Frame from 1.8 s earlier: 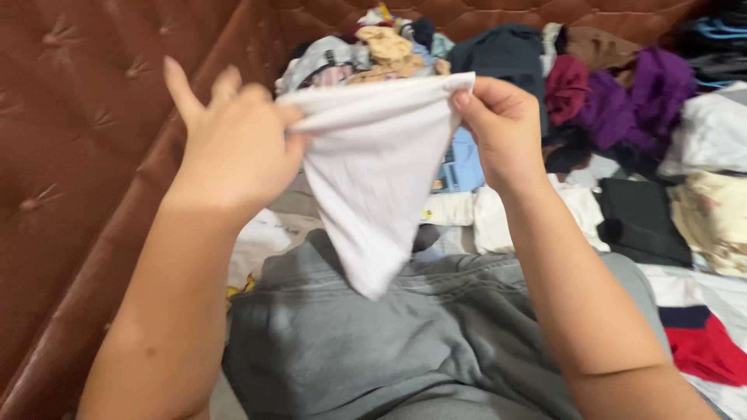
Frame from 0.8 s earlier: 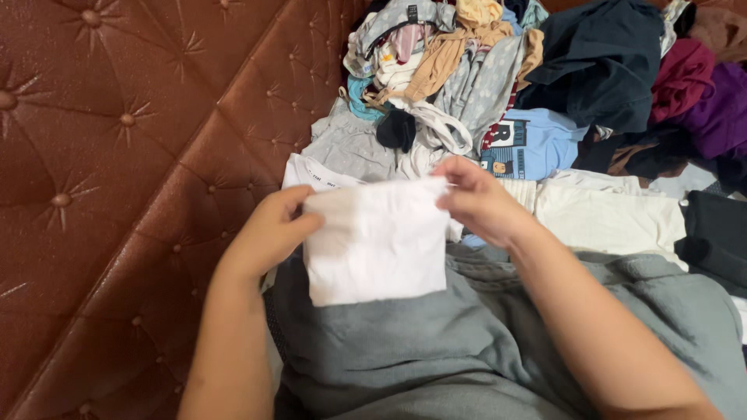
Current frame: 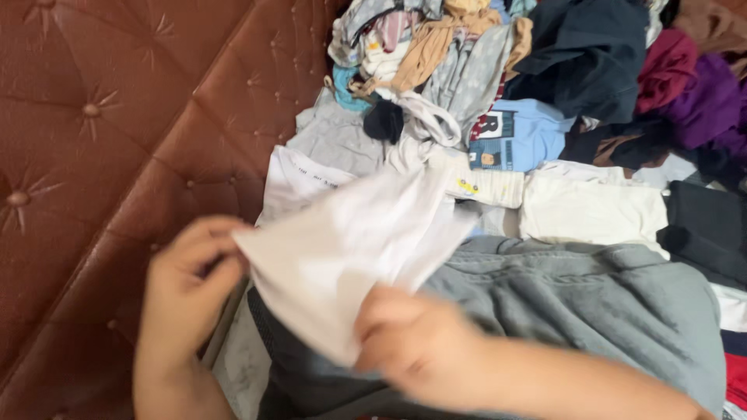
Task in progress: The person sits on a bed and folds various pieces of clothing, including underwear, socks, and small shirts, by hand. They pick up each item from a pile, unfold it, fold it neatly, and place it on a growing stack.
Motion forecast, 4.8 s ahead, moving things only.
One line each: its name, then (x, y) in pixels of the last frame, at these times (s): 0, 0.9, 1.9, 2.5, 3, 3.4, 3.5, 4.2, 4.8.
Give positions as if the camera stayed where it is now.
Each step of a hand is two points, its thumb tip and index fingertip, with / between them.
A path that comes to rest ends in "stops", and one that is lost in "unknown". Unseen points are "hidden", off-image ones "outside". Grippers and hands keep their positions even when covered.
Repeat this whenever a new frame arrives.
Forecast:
white undergarment: (350, 257) (385, 259) (379, 266) (519, 205) (729, 208) (684, 214) (693, 220) (694, 234) (694, 234)
white undergarment: (423, 128) (423, 128) (423, 128) (423, 128) (423, 128) (423, 128) (423, 128) (435, 107) (474, 76)
left hand: (243, 263)/(255, 243) (366, 176)/(367, 170) (362, 234)/(332, 231) (455, 153)/(452, 145) (436, 180)/(437, 170) (430, 184)/(427, 174) (425, 175)/(422, 167) (423, 97)/(436, 90) (410, 22)/outside
right hand: (379, 355)/(375, 366) (442, 273)/(440, 254) (389, 301)/(414, 247) (532, 212)/(515, 205) (736, 224)/(728, 219) (698, 219)/(731, 207) (659, 194)/(689, 174) (468, 188)/(487, 141) (528, 99)/(529, 87)

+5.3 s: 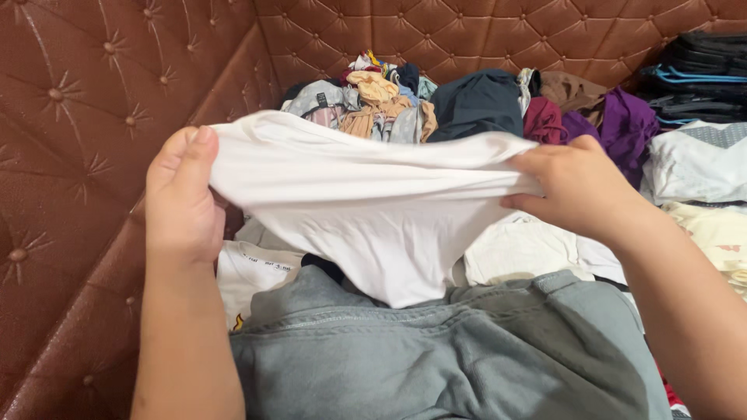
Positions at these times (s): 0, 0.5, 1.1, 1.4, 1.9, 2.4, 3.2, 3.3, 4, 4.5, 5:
white undergarment: (373, 192) (460, 175) (380, 179) (360, 139) (416, 172) (395, 176) (396, 187) (396, 189) (409, 210) (410, 216) (418, 250)
left hand: (204, 131)/(220, 146) (345, 232)/(352, 251) (217, 146)/(205, 145) (235, 154)/(199, 111) (263, 166)/(257, 145) (237, 161)/(242, 144) (264, 170)/(252, 142) (274, 179)/(267, 150) (229, 185)/(228, 166) (371, 208)/(383, 202) (383, 259)/(368, 230)
right hand: (506, 206)/(511, 173) (509, 194)/(505, 142) (567, 187)/(585, 185) (590, 180)/(616, 199) (576, 151)/(588, 139) (568, 128)/(579, 133) (542, 173)/(550, 146) (541, 182)/(544, 151) (612, 189)/(628, 184) (452, 233)/(437, 200) (465, 201)/(455, 190)

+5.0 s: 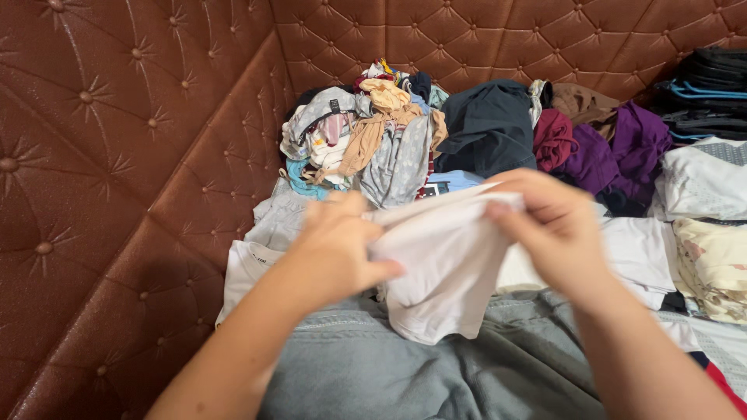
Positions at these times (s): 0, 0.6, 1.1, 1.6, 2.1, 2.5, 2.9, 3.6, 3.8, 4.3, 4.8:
white undergarment: (438, 259) (367, 245) (319, 377) (293, 342) (310, 347) (319, 340) (440, 227) (619, 249) (627, 264) (623, 261) (615, 255)
left hand: (403, 266)/(389, 237) (323, 206)/(318, 189) outside (273, 327)/(272, 283) (294, 327)/(270, 304) (293, 306)/(258, 252) (386, 238)/(356, 200) (443, 289)/(426, 256) (440, 291)/(422, 258) (440, 291)/(423, 257) (410, 245)/(406, 231)
right hand: (487, 214)/(477, 203) (449, 188)/(444, 178) outside/(417, 418) (351, 341)/(327, 300) (334, 375)/(341, 314) (355, 325)/(358, 289) (540, 246)/(465, 225) (633, 249)/(627, 244) (640, 262)/(656, 259) (594, 258)/(613, 240) (461, 253)/(461, 230)

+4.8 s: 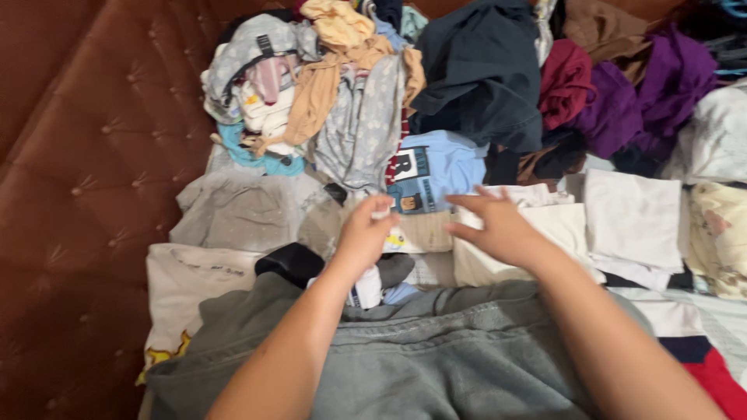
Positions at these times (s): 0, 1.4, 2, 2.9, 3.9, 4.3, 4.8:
bunch of gray and tan clothes: (338, 105) (343, 99) (336, 119) outside (275, 41) stops
white briefs with navy waistband: hidden hidden hidden hidden (362, 152) (350, 139) (353, 129)
left hand: (393, 219)/(388, 201) (323, 130)/(329, 116) (313, 164)/(282, 139) outside (312, 138)/(323, 141) (371, 180)/(362, 164) (289, 99)/(320, 66)
right hand: (454, 228)/(454, 198) (414, 225)/(411, 197) (411, 233)/(410, 196) (407, 229)/(405, 195) (408, 229)/(408, 207) (392, 268)/(384, 243) (351, 276)/(367, 233)

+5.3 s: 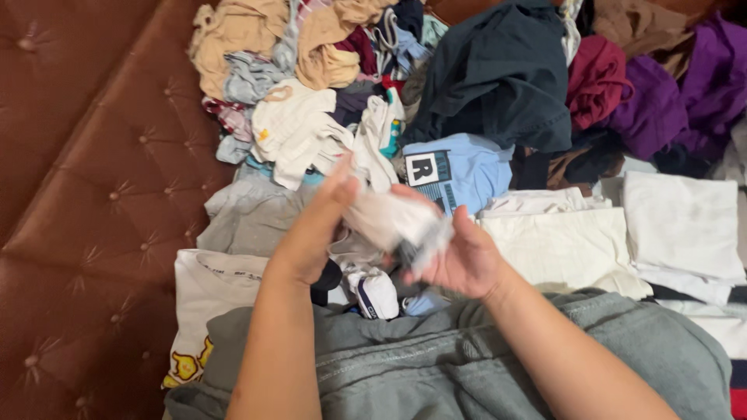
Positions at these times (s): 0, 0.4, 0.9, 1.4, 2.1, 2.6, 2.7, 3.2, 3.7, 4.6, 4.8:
white briefs with navy waistband: (397, 224) (411, 227) (410, 211) (405, 190) (422, 196) (415, 154) (413, 134) (424, 228) (431, 220) (407, 256) (448, 312)
left hand: (346, 172)/(354, 146) (410, 203)/(411, 193) (383, 184)/(390, 179) (275, 166)/(283, 160) (372, 190)/(380, 184) (266, 179)/(272, 148) (261, 186)/(269, 157) (301, 181)/(306, 176) (424, 223)/(428, 218) (388, 197)/(412, 196) (465, 286)/(462, 298)
right hand: (466, 215)/(399, 198) (419, 228)/(413, 221) (452, 204)/(443, 203) (520, 180)/(518, 166) (450, 209)/(461, 189) (588, 151)/(593, 134) (579, 160)/(574, 135) (568, 175)/(529, 181) (473, 182)/(449, 160) (473, 188)/(462, 158) (467, 251)/(424, 226)

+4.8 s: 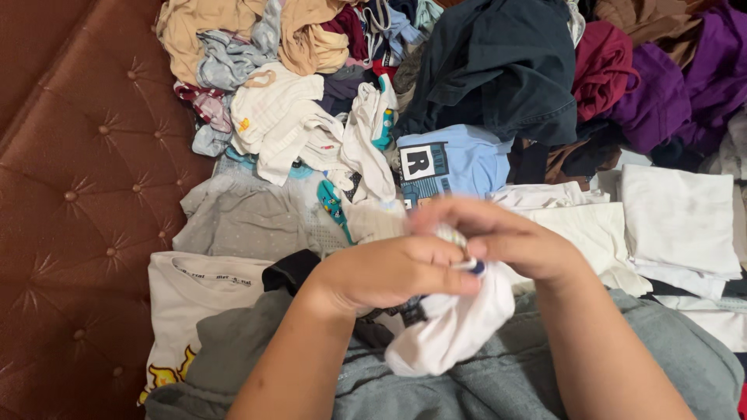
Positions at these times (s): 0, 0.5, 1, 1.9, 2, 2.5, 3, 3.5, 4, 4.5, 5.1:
white briefs with navy waistband: (449, 315) (534, 267) (471, 224) (400, 225) (400, 220) (401, 214) (401, 221) (417, 220) (402, 214) (379, 219) (399, 221)
left hand: (467, 287)/(463, 299) (375, 279)/(361, 280) (328, 215)/(311, 207) (324, 236)/(307, 242) (330, 222)/(314, 224) (404, 260)/(406, 227) (383, 225)/(376, 212) (408, 225)/(402, 218) (397, 221)/(391, 203) (343, 209)/(339, 193) (399, 195)/(403, 188)
right hand: (471, 251)/(424, 223) (737, 190)/(703, 225) (596, 215)/(603, 209) (482, 235)/(493, 238) (483, 227)/(490, 212) (427, 235)/(421, 223) (428, 233)/(429, 217) (448, 226)/(460, 221) (409, 241)/(407, 221) (414, 247)/(407, 220) (426, 233)/(417, 208)

